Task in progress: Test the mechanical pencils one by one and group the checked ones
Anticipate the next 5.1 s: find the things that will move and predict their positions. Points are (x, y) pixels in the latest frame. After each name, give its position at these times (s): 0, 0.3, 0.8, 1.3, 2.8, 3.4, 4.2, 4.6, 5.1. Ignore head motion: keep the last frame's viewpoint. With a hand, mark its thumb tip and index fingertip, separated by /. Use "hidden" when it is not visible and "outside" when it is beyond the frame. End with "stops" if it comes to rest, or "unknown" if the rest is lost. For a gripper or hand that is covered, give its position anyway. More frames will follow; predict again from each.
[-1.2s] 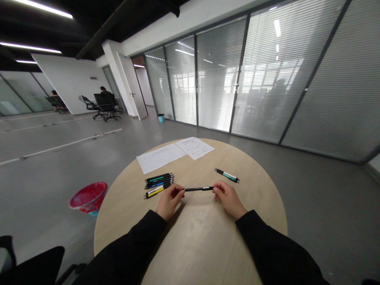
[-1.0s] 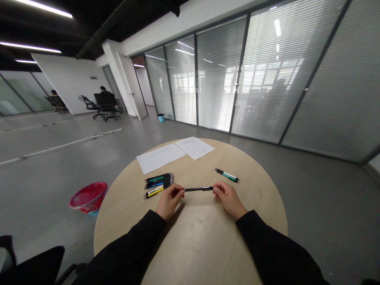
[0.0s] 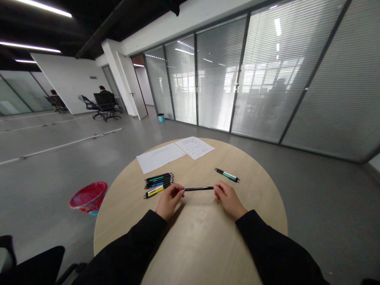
black mechanical pencil: (199, 188) (199, 189) (199, 189) (200, 189) (199, 191) (191, 190) (193, 198) stops
left hand: (185, 191)/(183, 191) (185, 191)/(183, 191) (185, 191)/(184, 192) (185, 191)/(184, 192) (186, 192)/(183, 191) (185, 186)/(186, 186) (195, 192)/(192, 194) stops
right hand: (214, 187)/(216, 194) (215, 186)/(217, 195) (215, 185)/(217, 196) (215, 185)/(217, 197) (214, 187)/(217, 198) (203, 200)/(207, 206) (199, 215)/(194, 215) stops

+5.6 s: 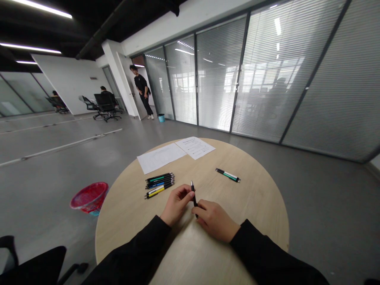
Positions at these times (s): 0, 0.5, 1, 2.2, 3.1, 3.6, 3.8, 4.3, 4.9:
black mechanical pencil: (194, 199) (194, 199) (194, 199) (196, 192) (227, 178) stops
left hand: (196, 193)/(193, 196) (196, 193)/(193, 195) (196, 193)/(193, 196) (186, 186)/(183, 190) (190, 195)/(187, 192) stops
right hand: (200, 217)/(196, 217) (199, 217)/(196, 218) (199, 218)/(195, 218) (210, 199)/(207, 197) (235, 184)/(234, 185) (235, 183)/(236, 183) (235, 182)/(235, 181) (235, 180)/(234, 180) (236, 179)/(236, 182)

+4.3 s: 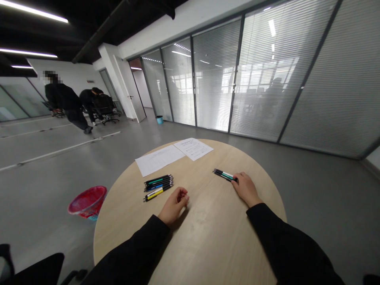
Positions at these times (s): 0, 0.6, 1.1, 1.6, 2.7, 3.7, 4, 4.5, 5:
yellow mechanical pencil: (157, 194) (157, 194) (157, 194) (157, 194) (157, 194) hidden hidden hidden (172, 187)
left hand: (189, 197)/(187, 195) (189, 197)/(186, 195) (190, 198)/(188, 196) (190, 198)/(188, 197) (190, 199)/(189, 198) (164, 188)/(166, 188) (163, 187)/(166, 188) (163, 189)/(167, 189) (176, 189)/(181, 188)
right hand: (234, 180)/(233, 180) (235, 179)/(234, 182) (234, 180)/(234, 177) (234, 177)/(234, 174) (235, 175)/(235, 172) (218, 189)/(215, 184) (210, 198)/(206, 194) (208, 200)/(204, 196) (208, 201)/(204, 199)

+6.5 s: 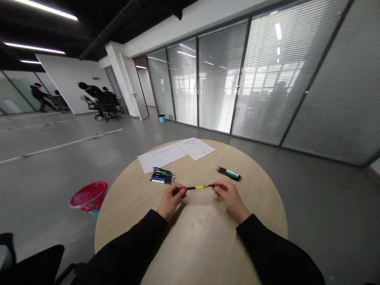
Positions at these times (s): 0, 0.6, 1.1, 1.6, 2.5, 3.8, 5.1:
right hand: (214, 187)/(213, 185) (215, 188)/(214, 188) (215, 188)/(214, 188) (215, 188)/(214, 188) (215, 188)/(214, 190) (215, 187)/(217, 193) (214, 187)/(214, 191)

